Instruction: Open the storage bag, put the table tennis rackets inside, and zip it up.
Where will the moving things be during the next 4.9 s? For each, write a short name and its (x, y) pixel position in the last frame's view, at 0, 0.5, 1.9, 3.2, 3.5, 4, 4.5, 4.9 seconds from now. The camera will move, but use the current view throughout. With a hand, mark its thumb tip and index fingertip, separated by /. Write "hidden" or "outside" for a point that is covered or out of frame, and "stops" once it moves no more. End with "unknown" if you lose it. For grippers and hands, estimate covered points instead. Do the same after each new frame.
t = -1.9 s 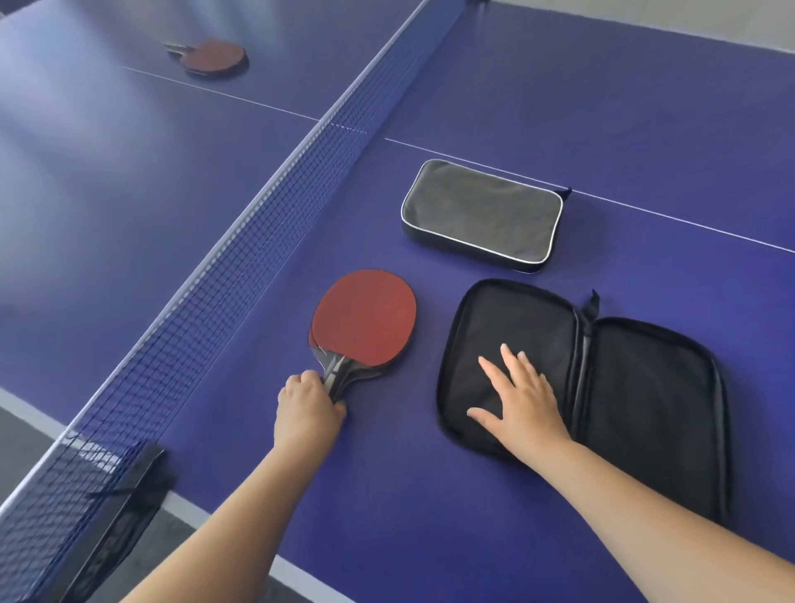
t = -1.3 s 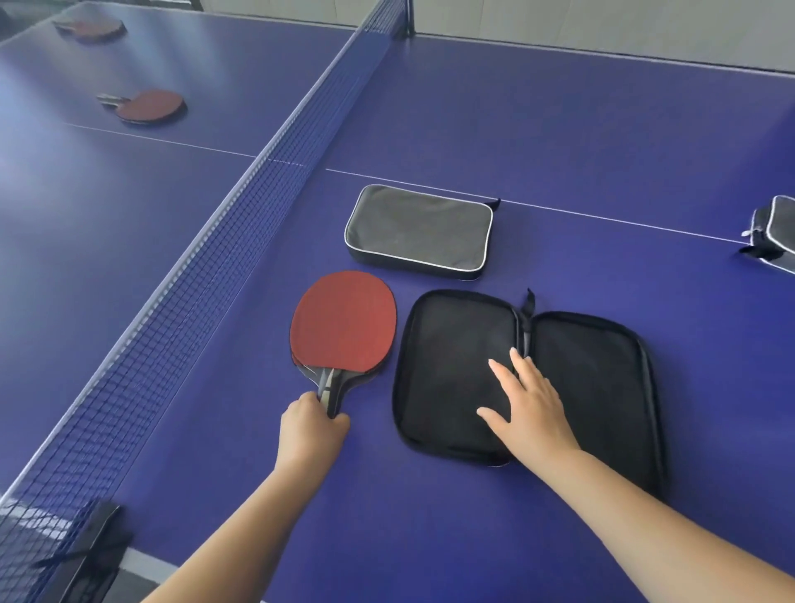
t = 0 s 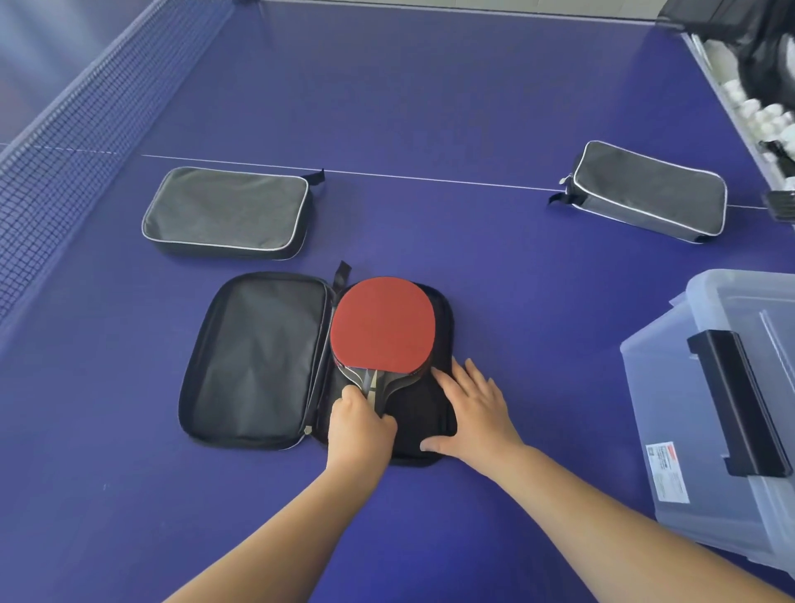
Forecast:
stacked pair of red table tennis rackets: (383, 333) (384, 336) (352, 340) hidden hidden hidden hidden hidden
gray zippered racket bag with white piping: (317, 366) (317, 366) (342, 361) (366, 369) (303, 350) (305, 365) (298, 369) (285, 374)
left hand: (377, 416)/(366, 409) (386, 446)/(373, 404) (291, 394)/(285, 346) (333, 380)/(331, 317) (307, 379)/(256, 341) (323, 387)/(255, 377) (316, 391)/(251, 374) (291, 403)/(244, 362)
right hand: (419, 439)/(435, 361) (417, 438)/(437, 361) (317, 309)/(331, 290) (423, 355)/(427, 332) (422, 375)/(433, 355) (377, 433)/(397, 432) (390, 440)/(393, 451) (395, 436)/(396, 446)

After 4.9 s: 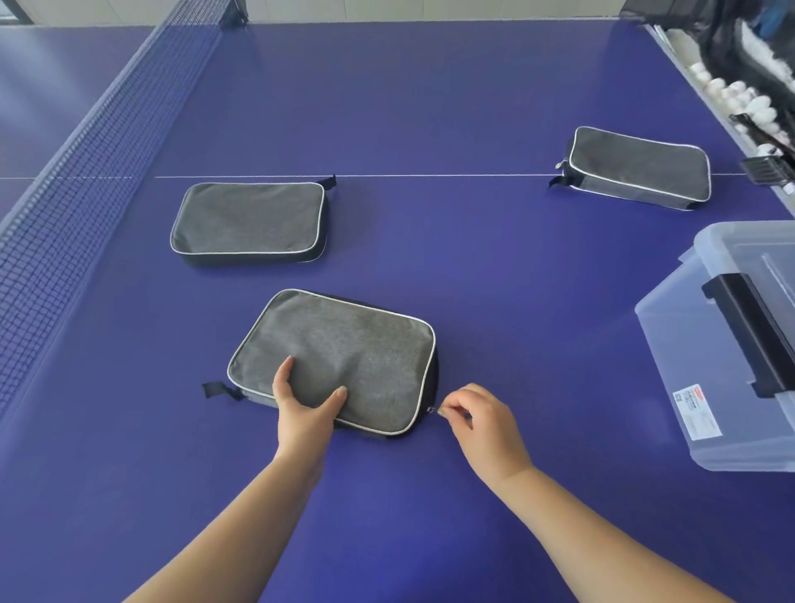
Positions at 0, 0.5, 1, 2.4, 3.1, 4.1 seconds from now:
gray zippered racket bag with white piping: (334, 362) (318, 370) (313, 363) (366, 374) (377, 397) (383, 393)
left hand: (343, 387)/(294, 354) (299, 398)/(277, 345) (318, 351)/(259, 341) (397, 347)/(337, 308) (408, 402)/(390, 330) (342, 390)/(310, 348)
right hand: (444, 409)/(447, 417) (432, 383)/(431, 387) (407, 393)/(410, 401) (471, 359)/(472, 367) (490, 346)/(487, 355) (452, 376)/(468, 337)

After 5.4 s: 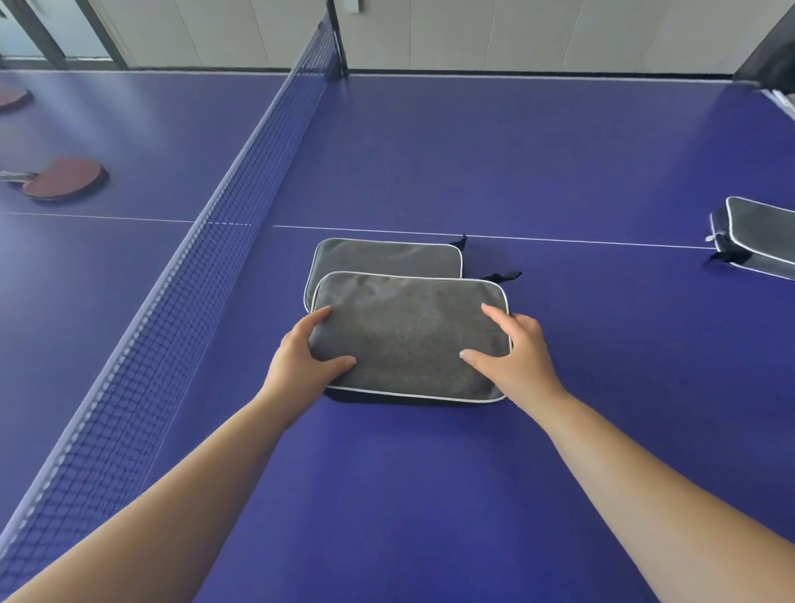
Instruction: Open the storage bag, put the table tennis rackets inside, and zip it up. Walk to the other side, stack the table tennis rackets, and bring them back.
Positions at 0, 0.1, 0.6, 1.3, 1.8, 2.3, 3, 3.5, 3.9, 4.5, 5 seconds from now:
gray zippered racket bag with white piping: (410, 337) (401, 313) (387, 262) (385, 272) (368, 258) (368, 258) (368, 258) (368, 258) hidden hidden hidden
left hand: (351, 358)/(327, 305) (340, 328)/(316, 280) (332, 270)/(308, 232) (315, 278)/(295, 251) (332, 425)/(305, 375) outside outside unknown
right hand: (464, 349)/(482, 303) (451, 324)/(469, 281) (428, 266)/(447, 231) (444, 302)/(470, 261) (501, 415)/(518, 363) outside/(517, 574) outside unknown

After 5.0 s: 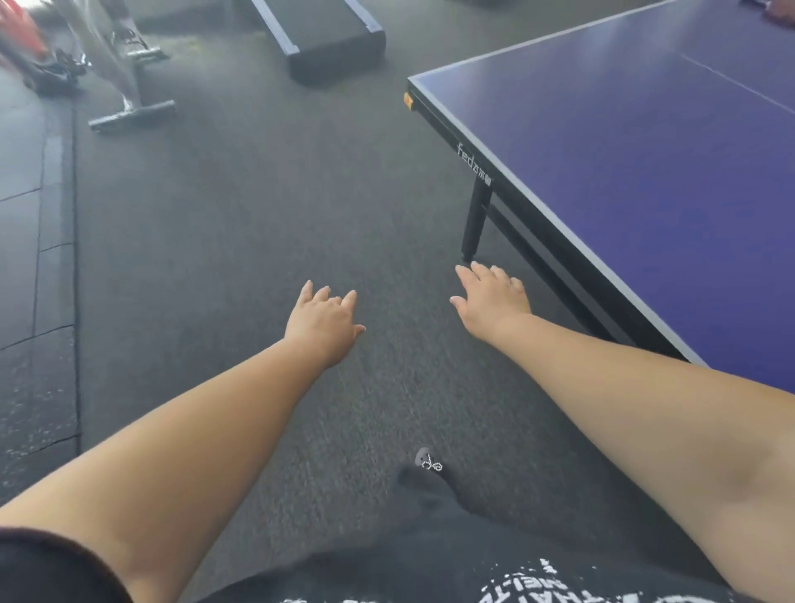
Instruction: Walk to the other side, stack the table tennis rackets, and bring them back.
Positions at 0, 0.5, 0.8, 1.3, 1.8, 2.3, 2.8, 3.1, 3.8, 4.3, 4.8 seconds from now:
left hand: (362, 322)/(348, 286) (349, 191)/(345, 168) (335, 117)/(334, 102) (371, 62)/(374, 49) (372, 19)/(377, 3) (413, 1)/outside outside outside outside outside outside
right hand: (455, 293)/(464, 265) (408, 176)/(417, 164) (385, 114)/(396, 108) (412, 58)/(421, 54) (416, 28)/(429, 22) (448, 2)/(467, 5) outside outside outside outside outside

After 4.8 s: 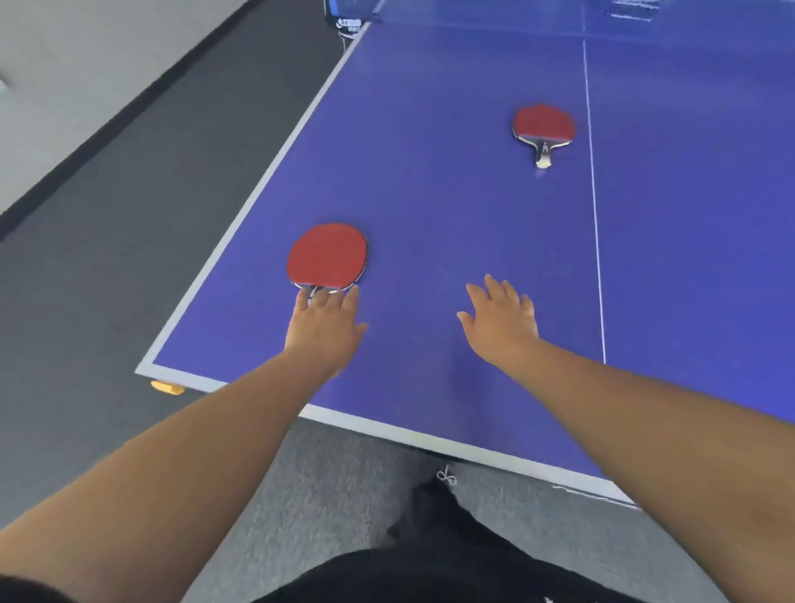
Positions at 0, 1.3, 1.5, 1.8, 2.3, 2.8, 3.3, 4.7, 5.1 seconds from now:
red table tennis racket: (544, 128) (544, 128) (544, 121) (541, 122) (524, 126) (417, 187) (346, 230) (316, 244) (317, 244)
left hand: (362, 321)/(351, 281) (509, 173)/(486, 152) (510, 171)/(491, 151) (508, 173)/(490, 152) (468, 188)/(455, 168) (342, 272)/(319, 249) (318, 312)/(313, 319) (327, 294)/(326, 304) (323, 299)/(318, 307)
right hand: (463, 311)/(475, 284) (538, 152)/(563, 148) (529, 149)/(555, 150) (536, 150)/(541, 157) (514, 168)/(523, 180) (415, 234)/(422, 246) (349, 276)/(354, 289) (358, 310)/(362, 322) (391, 337)/(397, 347)

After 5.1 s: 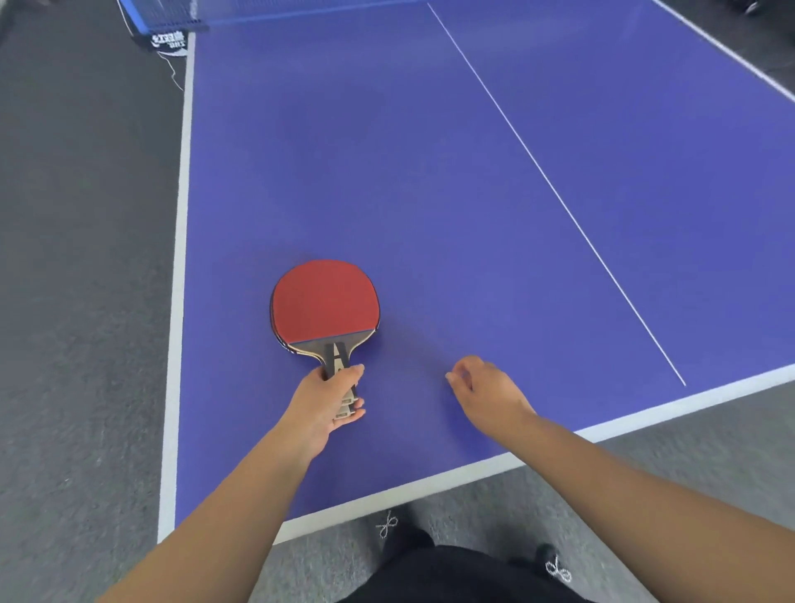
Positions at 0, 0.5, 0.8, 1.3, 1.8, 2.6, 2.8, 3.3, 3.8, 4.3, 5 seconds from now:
red table tennis racket: (325, 310) (598, 305) outside outside outside outside outside outside outside outside outside
red table tennis racket: (323, 316) (520, 290) outside outside outside outside outside outside outside outside outside
left hand: (360, 366)/(356, 377) (588, 400)/(568, 402) outside outside outside outside outside outside outside outside outside
right hand: (453, 370)/(458, 376) (642, 405)/(646, 381) outside outside outside outside outside outside outside outside outside

